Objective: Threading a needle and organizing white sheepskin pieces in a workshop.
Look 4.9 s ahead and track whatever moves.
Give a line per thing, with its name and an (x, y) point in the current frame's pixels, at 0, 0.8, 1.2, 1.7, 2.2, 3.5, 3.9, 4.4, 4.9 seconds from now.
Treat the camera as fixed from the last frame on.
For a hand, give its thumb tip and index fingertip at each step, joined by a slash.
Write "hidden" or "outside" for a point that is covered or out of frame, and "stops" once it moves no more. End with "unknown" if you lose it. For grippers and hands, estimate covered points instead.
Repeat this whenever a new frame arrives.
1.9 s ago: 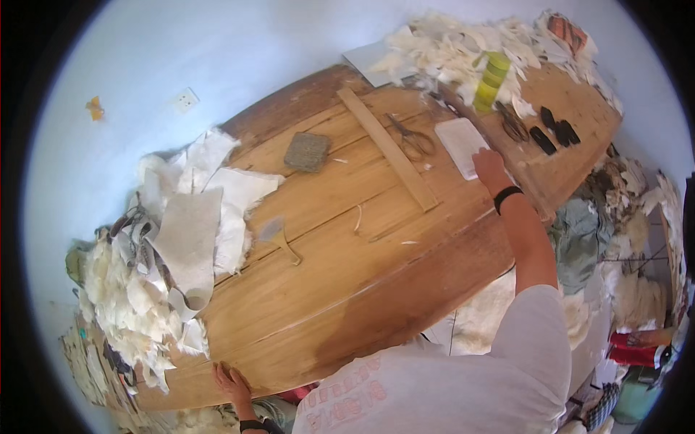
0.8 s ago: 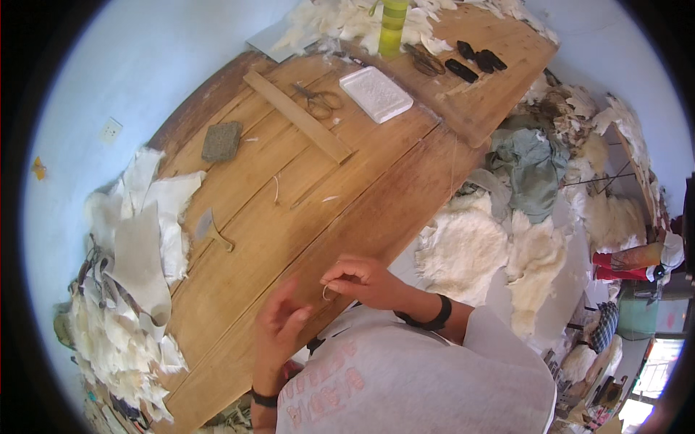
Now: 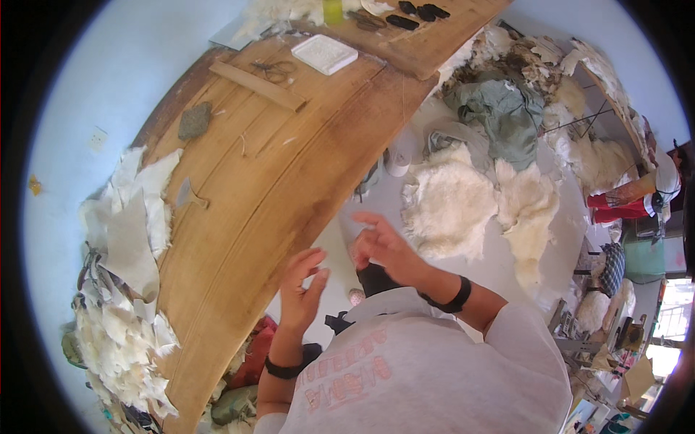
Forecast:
long white sewing thread: (404, 103) (405, 112) (432, 193) (489, 229) (458, 212) hidden hidden hidden (375, 432)
left hand: (322, 268)/(323, 257) (295, 278)/(302, 274) (409, 224)/(410, 217) (355, 197)/(345, 206) (432, 235)/(421, 243) (363, 287)/(356, 279) (366, 343)/(366, 339) (391, 353)/(375, 336) (381, 402)/(357, 397)
right hand: (365, 239)/(358, 216) (400, 136)/(413, 121) (413, 256)/(412, 257) (555, 251)/(557, 257) (459, 221)/(442, 223) (518, 247)/(519, 230) (529, 187)/(530, 189) (382, 331)/(382, 338) (373, 391)/(373, 391)

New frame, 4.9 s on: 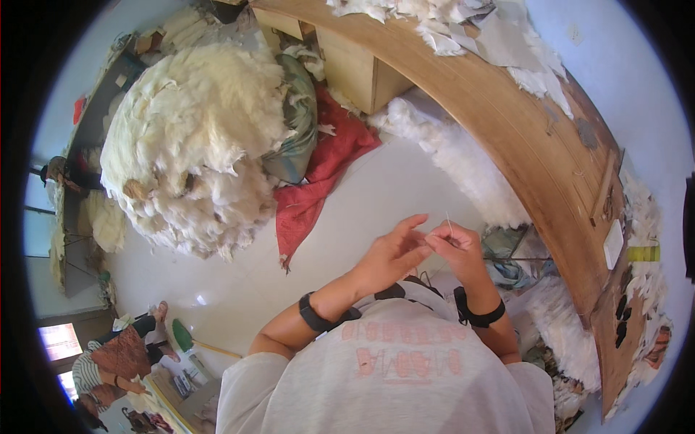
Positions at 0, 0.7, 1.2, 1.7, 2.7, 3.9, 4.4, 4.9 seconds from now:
thin metal sewing needle: (448, 224) (432, 234) (408, 232) (394, 228) hidden hidden hidden hidden
long white sewing thread: (432, 235) (413, 251) (405, 236) (390, 231) hidden hidden hidden hidden
left hand: (419, 248)/(425, 222) (412, 258)/(408, 259) (398, 230)/(402, 231) (386, 220)/(392, 222) (356, 233)/(360, 233) (355, 215)/(358, 217) (354, 223)/(359, 224) (337, 221)/(340, 222)
right hand: (432, 242)/(429, 241) (419, 253)/(417, 252) (411, 238)/(407, 236) (406, 230)/(402, 234) (371, 231)/(374, 237) (363, 219)/(376, 223) (368, 216)/(382, 223) (353, 221)/(358, 229)

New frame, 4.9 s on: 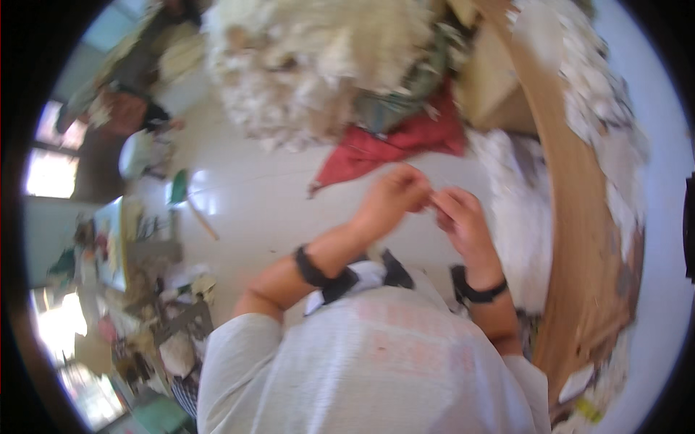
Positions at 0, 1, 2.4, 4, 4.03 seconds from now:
thin metal sewing needle: hidden (431, 213) (451, 197) hidden hidden
long white sewing thread: hidden (423, 212) (431, 211) (457, 232) (460, 235)
left hand: (427, 184)/(427, 186) (416, 201)/(415, 206) (425, 216)/(422, 220) (455, 226)/(454, 234) (457, 229)/(455, 236)
right hand: (441, 194)/(438, 203) (456, 220)/(459, 227) (440, 210)/(431, 213) (474, 211)/(468, 215) (475, 214)/(470, 219)

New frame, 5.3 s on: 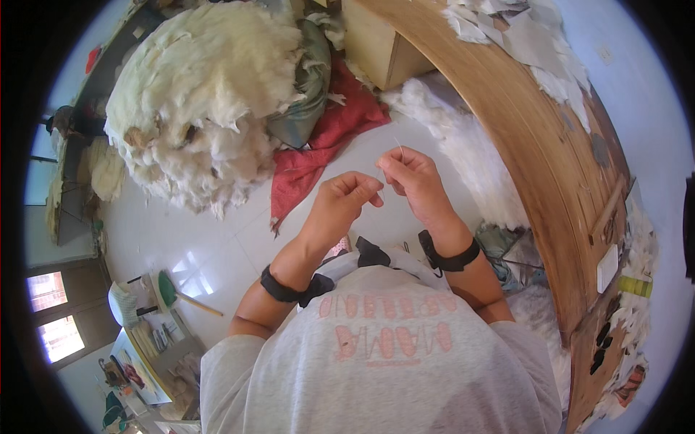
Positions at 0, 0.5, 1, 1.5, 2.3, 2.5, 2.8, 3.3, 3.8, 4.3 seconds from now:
thin metal sewing needle: (400, 145) (367, 166) (321, 133) (344, 147) (389, 189) (399, 182) (403, 190) (379, 166) (391, 186) (411, 159)
long white sewing thread: (382, 177) (366, 196) (342, 158) (375, 175) (389, 211) (390, 202) (396, 201) (386, 194) (390, 191) (392, 187)
left hand: (374, 184)/(379, 191) (356, 190)/(361, 192) (318, 154)/(329, 159) (345, 167)/(352, 170) (379, 200)/(384, 215) (381, 195)/(386, 208) (389, 186)/(394, 199) (381, 192)/(383, 203) (382, 194)/(387, 201) (381, 194)/(380, 184)
right hand: (385, 160)/(381, 168) (374, 205)/(374, 209) (366, 165)/(367, 172) (415, 168)/(405, 189) (436, 170)/(454, 141) (413, 208)/(401, 205) (407, 219)/(404, 212) (389, 182)/(381, 183) (397, 179)/(388, 184) (406, 168)/(395, 175)

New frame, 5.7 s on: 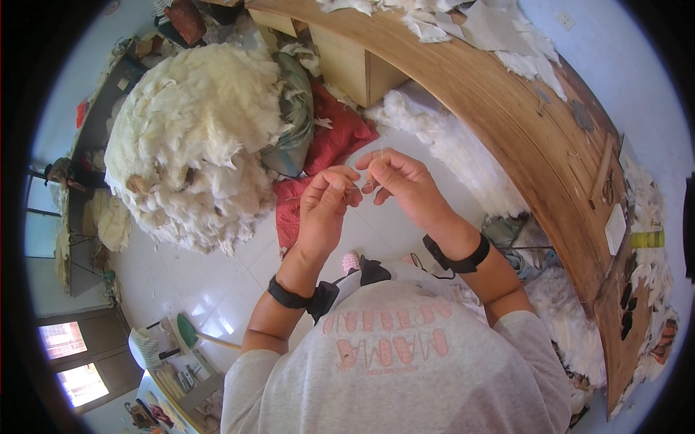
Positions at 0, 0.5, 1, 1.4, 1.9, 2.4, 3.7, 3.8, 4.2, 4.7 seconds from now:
thin metal sewing needle: (381, 151) (370, 164) (379, 158) (378, 156) (383, 154) (370, 172) (364, 168) (359, 167) (364, 170) (363, 156)
long white sewing thread: (359, 187) (363, 192) (370, 183) (371, 178) (379, 177) (365, 177) (364, 171) (362, 168) (377, 168) (376, 172)
left hand: (339, 182)/(346, 190) (338, 185)/(342, 192) (365, 193)/(364, 184) (367, 187)/(367, 184) (374, 182)/(376, 186) (362, 182)/(362, 184) (354, 170)/(362, 173) (350, 168)/(357, 171) (352, 166)/(361, 171) (366, 177)/(369, 183)
right hand: (377, 163)/(368, 174) (368, 173)/(368, 186) (373, 168)/(373, 181) (374, 167)/(379, 181) (382, 161)/(376, 174) (376, 162)/(371, 173) (378, 164)/(369, 170) (379, 165)/(372, 172) (400, 155)/(394, 153) (384, 170)/(382, 166)

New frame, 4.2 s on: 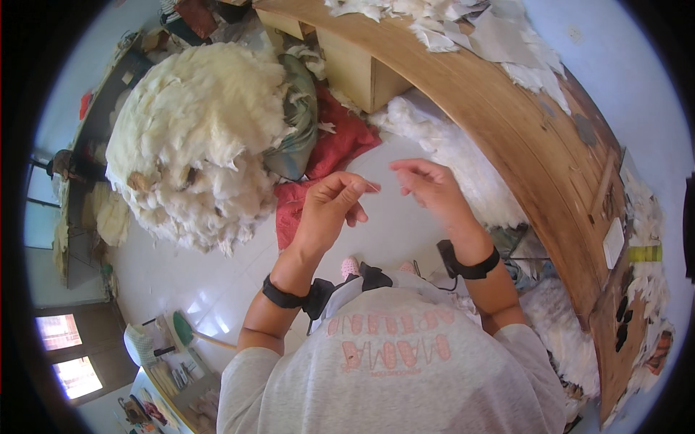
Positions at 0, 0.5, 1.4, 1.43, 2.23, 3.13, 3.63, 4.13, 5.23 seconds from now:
thin metal sewing needle: (368, 183) (368, 170) hidden hidden (408, 174) hidden hidden (292, 120) (345, 110)
long white sewing thread: (381, 182) (381, 186) hidden hidden (407, 176) (370, 186) (315, 136) (302, 145) (347, 141)
left hand: (357, 179)/(365, 185) (370, 191)/(373, 196) (374, 187)/(372, 192) (376, 187)/(374, 192) (399, 171)/(403, 192) (355, 175)/(359, 180) (286, 135)/(296, 140) (294, 126)/(301, 136) (343, 119)/(351, 126)
right hand: (405, 170)/(399, 167) (389, 185)/(386, 180) (399, 194)/(397, 195) (403, 186)/(400, 186) (422, 162)/(416, 166) (381, 192)/(383, 197) (333, 133)/(333, 131) (317, 142)/(320, 141) (355, 156)/(355, 161)

